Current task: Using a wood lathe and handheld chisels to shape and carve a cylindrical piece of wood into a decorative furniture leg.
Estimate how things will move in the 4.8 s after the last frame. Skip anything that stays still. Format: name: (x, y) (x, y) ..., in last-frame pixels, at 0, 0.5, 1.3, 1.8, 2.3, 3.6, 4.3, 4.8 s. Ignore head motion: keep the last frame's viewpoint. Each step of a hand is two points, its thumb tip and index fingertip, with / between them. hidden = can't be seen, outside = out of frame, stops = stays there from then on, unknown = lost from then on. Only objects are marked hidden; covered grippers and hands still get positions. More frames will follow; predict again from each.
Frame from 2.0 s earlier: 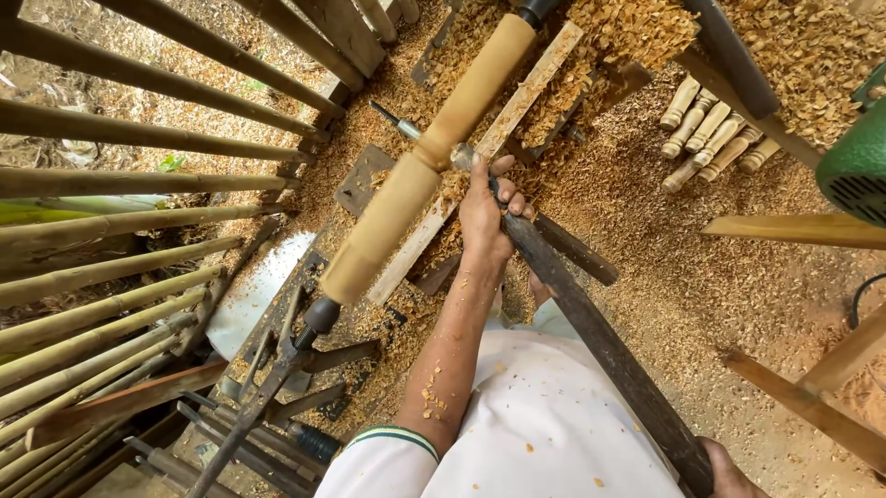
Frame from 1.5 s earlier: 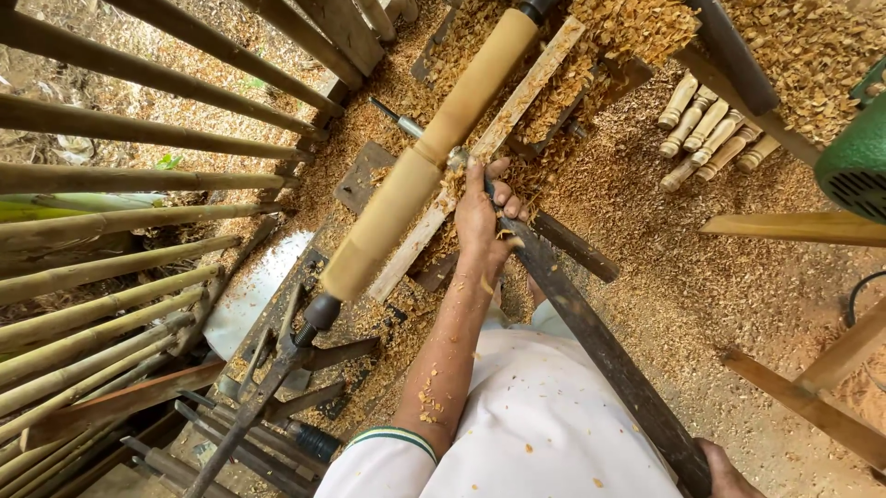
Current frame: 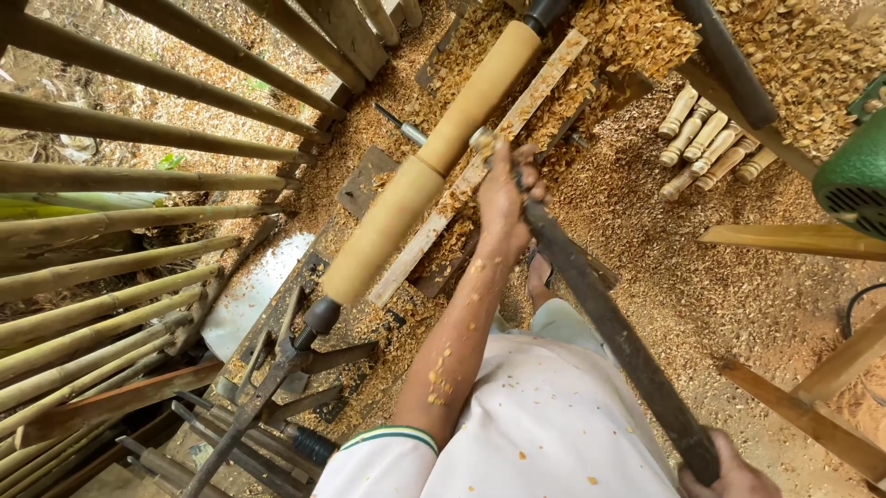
large gouge with long dark handle: (595, 304) (609, 291) (595, 301) (591, 308) (579, 316) (620, 281) (608, 290) (596, 296)
left hand: (498, 142)/(535, 147) (495, 127)/(533, 137) (481, 145)/(518, 152) (471, 154)/(508, 160) (464, 160)/(499, 164) (495, 117)/(534, 124) (483, 134)/(521, 138) (475, 146)/(514, 151)
right hand: (684, 470)/(696, 429) (708, 451)/(713, 417) (698, 461)/(705, 421) (693, 465)/(703, 420) (683, 459)/(689, 411) (721, 431)/(731, 388) (709, 436)/(717, 396) (701, 445)/(706, 405)

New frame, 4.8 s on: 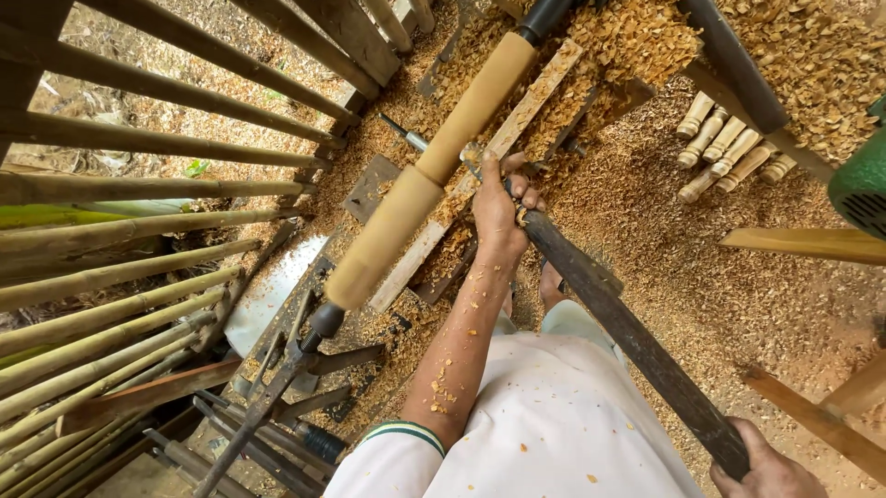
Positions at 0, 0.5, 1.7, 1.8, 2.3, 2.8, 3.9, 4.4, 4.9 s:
large gouge with long dark handle: (605, 307) (602, 313) (617, 325) (643, 330) (485, 335) (404, 287) (363, 301) stops
narrow chisel with long brown handle: (266, 430) (266, 430) (266, 430) (266, 430) (266, 430) (266, 430) (266, 430) outside (436, 484)
left hand: (487, 155)/(525, 160) (485, 161)/(524, 165) (518, 185)/(553, 189) (566, 224)/(592, 235) (415, 297)/(428, 296) (424, 292)/(393, 278) (333, 487)/(347, 486) (372, 478)/(385, 461) (415, 427)/(434, 404)
right hand: (714, 465)/(720, 423) (709, 470)/(720, 427) (702, 457)/(723, 426) (725, 452)/(748, 427) (579, 392)/(581, 357) (504, 353)/(502, 323) (610, 311)/(599, 292) (494, 420)/(484, 400) (604, 397)/(556, 359)

